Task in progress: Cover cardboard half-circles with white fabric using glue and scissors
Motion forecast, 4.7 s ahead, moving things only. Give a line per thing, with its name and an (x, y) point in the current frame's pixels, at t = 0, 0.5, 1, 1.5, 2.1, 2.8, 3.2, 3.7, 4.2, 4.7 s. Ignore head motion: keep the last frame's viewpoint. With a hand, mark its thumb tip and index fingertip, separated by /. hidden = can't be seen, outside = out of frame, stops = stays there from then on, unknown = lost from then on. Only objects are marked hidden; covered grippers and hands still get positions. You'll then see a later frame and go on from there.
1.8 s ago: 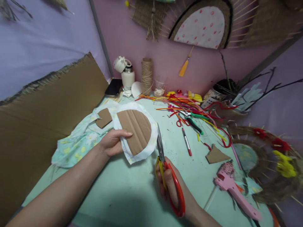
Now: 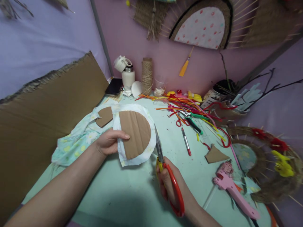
cardboard half-circle with white fabric: (135, 134) (135, 134) (136, 137) (135, 137) (135, 140) (135, 140) (134, 141) (133, 142) (134, 146) (135, 149)
red and yellow handled scissors: (163, 166) (162, 166) (163, 166) (163, 165) (163, 167) (163, 166) (163, 166) (167, 166) (168, 162) (170, 165)
left hand: (128, 137)/(141, 124) (127, 132)/(140, 124) (129, 137)/(141, 127) (129, 137)/(140, 127) (127, 141)/(137, 133) (129, 137)/(138, 133) (128, 138)/(137, 134) (128, 138)/(136, 134) (130, 142)/(139, 138) (131, 145)/(139, 142)
right hand: (161, 168)/(161, 175) (161, 168)/(160, 176) (163, 169)/(159, 175) (160, 166)/(163, 175) (161, 172)/(161, 176) (159, 170)/(161, 176) (159, 170)/(162, 175) (159, 172)/(169, 174) (165, 173)/(170, 173) (164, 173)/(172, 173)

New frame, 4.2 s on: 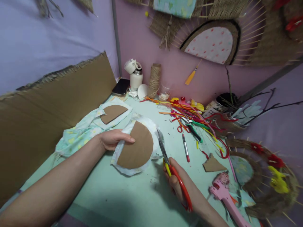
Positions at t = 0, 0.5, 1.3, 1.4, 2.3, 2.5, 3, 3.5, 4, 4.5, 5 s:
cardboard half-circle with white fabric: (136, 146) (137, 148) (138, 149) (138, 149) (136, 154) (136, 154) (134, 154) (134, 157) (134, 157) (133, 161) (133, 162)
red and yellow handled scissors: (169, 165) (170, 168) (171, 168) (171, 168) stops
left hand: (134, 141)/(142, 138) (135, 144)/(142, 142) (137, 142)/(144, 139) (136, 143)/(144, 140) (133, 148)/(138, 145) (134, 147)/(139, 145) (133, 146)/(137, 144) (134, 151)/(140, 148) (133, 150)/(139, 147) (134, 156)/(137, 153) (134, 156)/(139, 153)
right hand: (165, 175)/(169, 176) (164, 175)/(171, 176) (166, 179)/(170, 175) (167, 180)/(169, 176) (166, 185)/(172, 180) (166, 180)/(172, 178) (167, 181)/(174, 178) (166, 184)/(174, 178) (167, 181)/(175, 176) (167, 185)/(174, 177) (164, 182)/(176, 176)

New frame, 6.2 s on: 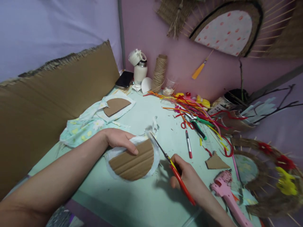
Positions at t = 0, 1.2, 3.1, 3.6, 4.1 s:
cardboard half-circle with white fabric: (134, 160) (140, 158) (152, 163) stops
red and yellow handled scissors: (172, 163) (180, 154) (182, 150) stops
left hand: (137, 156)/(143, 155) (145, 151)/(150, 149) unknown
right hand: (171, 180)/(177, 171) (172, 164)/(175, 161) (170, 155)/(171, 155) (169, 155)/(172, 156) (170, 155)/(173, 157)

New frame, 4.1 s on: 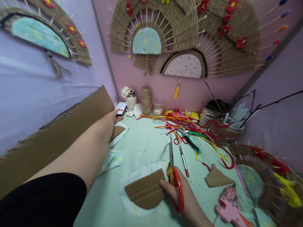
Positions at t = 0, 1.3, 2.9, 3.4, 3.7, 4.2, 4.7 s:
cardboard half-circle with white fabric: (146, 189) (145, 192) (146, 187) (152, 179) (155, 175) (160, 168) (162, 156)
red and yellow handled scissors: (173, 170) (172, 170) (172, 169) (176, 169) (179, 169) (184, 170) (187, 166)

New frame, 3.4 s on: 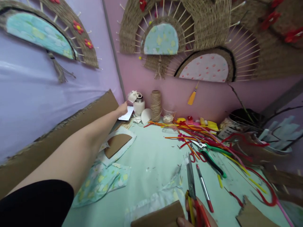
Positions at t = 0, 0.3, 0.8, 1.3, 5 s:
cardboard half-circle with white fabric: (165, 214) (169, 207) (175, 197) (179, 182) (158, 186)
red and yellow handled scissors: (199, 204) (203, 205) (210, 207) (219, 207) (193, 186)
left hand: (127, 111)/(129, 102) (123, 111)/(123, 103) (151, 144)/(153, 140) outside/(187, 196) (146, 170)/(151, 153)

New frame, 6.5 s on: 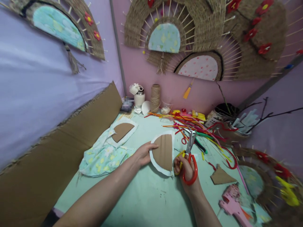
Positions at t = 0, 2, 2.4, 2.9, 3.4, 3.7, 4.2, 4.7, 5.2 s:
cardboard half-circle with white fabric: (163, 152) (153, 139) (149, 135) (147, 134) (141, 130) (139, 128) (140, 128) (143, 129) (144, 131)
red and yellow handled scissors: (187, 156) (185, 155) (183, 156) (179, 156) (170, 161) stops
left hand: (160, 146)/(163, 141) (150, 141)/(152, 134) (147, 138)/(149, 131) (147, 138)/(147, 130) (142, 135)/(141, 126) (140, 134)/(137, 124) (140, 134)/(139, 124) (144, 136)/(142, 125) (145, 137)/(144, 126)
right hand: (178, 155)/(179, 161) (179, 157)/(176, 159) (178, 158)/(175, 159) (176, 163)/(172, 160) (176, 170)/(163, 166) (180, 170)/(164, 169) (182, 173)/(163, 169) (166, 177)/(165, 171) (168, 168)/(168, 171)

